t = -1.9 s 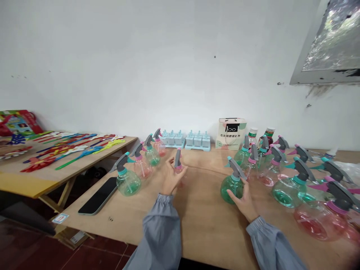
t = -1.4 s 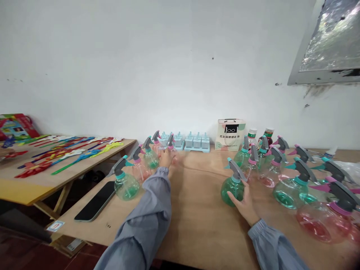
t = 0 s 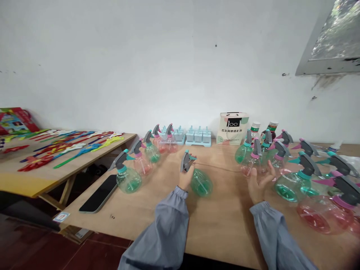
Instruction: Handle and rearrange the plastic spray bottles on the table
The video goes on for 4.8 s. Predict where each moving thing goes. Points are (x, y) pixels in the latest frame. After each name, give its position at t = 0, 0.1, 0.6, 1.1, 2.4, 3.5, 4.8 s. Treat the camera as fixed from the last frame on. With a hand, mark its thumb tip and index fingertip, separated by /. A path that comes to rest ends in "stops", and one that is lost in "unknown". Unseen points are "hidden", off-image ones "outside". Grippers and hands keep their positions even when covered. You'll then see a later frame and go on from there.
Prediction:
green spray bottle: (197, 178) (197, 180) (199, 191) (199, 190) (171, 172) (164, 150) (167, 149)
pink spray bottle: (253, 160) (253, 160) (253, 162) (252, 163) (243, 169) (238, 171) (212, 186)
left hand: (196, 163)/(192, 155) (195, 162)/(192, 157) (196, 170)/(198, 168) (194, 168)/(196, 166) (177, 158)/(173, 154) (168, 151)/(159, 147) (220, 182)/(211, 158)
right hand: (252, 169)/(269, 162) (250, 167)/(268, 162) (245, 167)/(262, 162) (242, 168)/(261, 164) (236, 176)/(251, 169) (232, 178)/(243, 169) (208, 201)/(212, 178)

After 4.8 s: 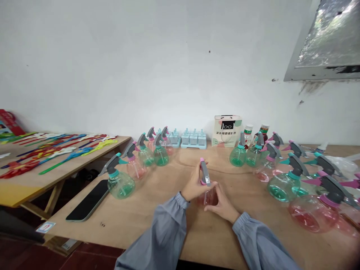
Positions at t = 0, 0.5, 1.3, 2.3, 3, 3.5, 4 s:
pink spray bottle: (207, 189) (199, 188) (195, 190) (196, 194) (199, 195) (198, 195) (176, 180)
green spray bottle: (238, 153) (239, 151) (229, 176) (228, 178) stops
left hand: (214, 184)/(205, 161) (207, 183)/(206, 165) (204, 179)/(204, 166) (198, 176)/(199, 174) (200, 178)/(203, 174) (201, 178)/(202, 173) (182, 169)/(180, 166)
right hand: (203, 204)/(207, 181) (232, 154)/(246, 149) (222, 183)/(235, 172) (221, 186)/(234, 173) stops

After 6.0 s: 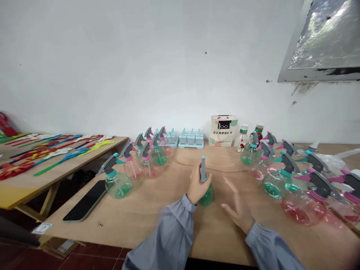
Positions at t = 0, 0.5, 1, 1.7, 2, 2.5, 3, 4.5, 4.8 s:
green spray bottle: (205, 187) (196, 189) (197, 196) (197, 201) (196, 202) (198, 202) (198, 200) (138, 179) (139, 180)
pink spray bottle: (306, 203) hidden hidden (222, 177) stops
left hand: (212, 175)/(205, 162) (197, 167)/(195, 161) (196, 170)/(198, 166) (196, 172)/(199, 171) (195, 172)/(198, 171) (193, 173)/(198, 170) (191, 174)/(195, 170) (132, 162)/(127, 166) unknown

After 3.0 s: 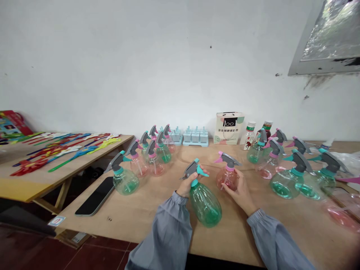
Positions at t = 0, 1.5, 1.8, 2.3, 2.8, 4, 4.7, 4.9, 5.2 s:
green spray bottle: (204, 199) (144, 176) stops
pink spray bottle: (227, 176) (227, 176) (226, 177) (212, 181) (205, 187) (204, 197) (202, 192) (199, 193) (190, 179)
green spray bottle: (287, 179) (287, 179) (287, 179) (287, 179) (287, 178) (237, 177) stops
left hand: (197, 172)/(201, 168) (138, 159)/(133, 163) unknown
right hand: (224, 183)/(233, 168) (224, 183)/(233, 168) (222, 184)/(232, 169) (218, 193)/(218, 179) (279, 172)/(305, 172) (233, 180)/(242, 171) stops

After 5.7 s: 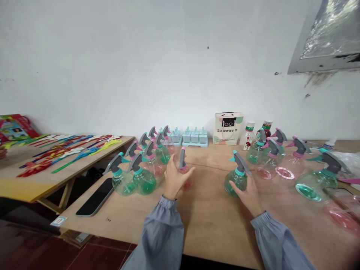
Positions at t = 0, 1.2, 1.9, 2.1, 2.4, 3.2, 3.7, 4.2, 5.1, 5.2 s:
pink spray bottle: (183, 172) (176, 141) stops
green spray bottle: (236, 178) (230, 179) (197, 186) (197, 197) (193, 199) (194, 199) (197, 202) (187, 185) (174, 158) (175, 158)
pink spray bottle: (268, 163) (268, 163) (268, 163) (262, 166) (256, 168) (236, 177) stops
left hand: (192, 169)/(178, 156) (193, 149)/(193, 144) (201, 170)/(198, 158) (198, 177)/(201, 168) (196, 179)/(199, 172) (194, 177)/(197, 172) (198, 180)/(202, 173) (191, 173)/(192, 165) (176, 156)/(171, 151) (176, 154)/(171, 149)
right hand: (231, 181)/(240, 173) (225, 184)/(234, 172) (256, 168)/(278, 159) unknown

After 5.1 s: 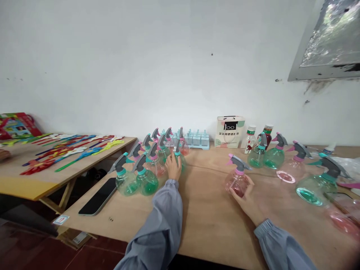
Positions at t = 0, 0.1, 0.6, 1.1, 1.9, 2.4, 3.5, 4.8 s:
pink spray bottle: (237, 180) (237, 180) (232, 181) (224, 185) (205, 194) (203, 197) (205, 191) (171, 166)
green spray bottle: (257, 154) (257, 154) (257, 154) (257, 154) (244, 169) (236, 178) (233, 180) (234, 180)
left hand: (179, 157)/(174, 152) (178, 156)/(174, 151) (189, 157)/(181, 150) unknown
right hand: (230, 189)/(245, 175) (230, 189)/(245, 175) (226, 190)/(241, 176) (224, 184)/(234, 172) (237, 171)/(250, 164) (231, 182)/(242, 172) (229, 184)/(239, 175) (229, 185)/(239, 175)

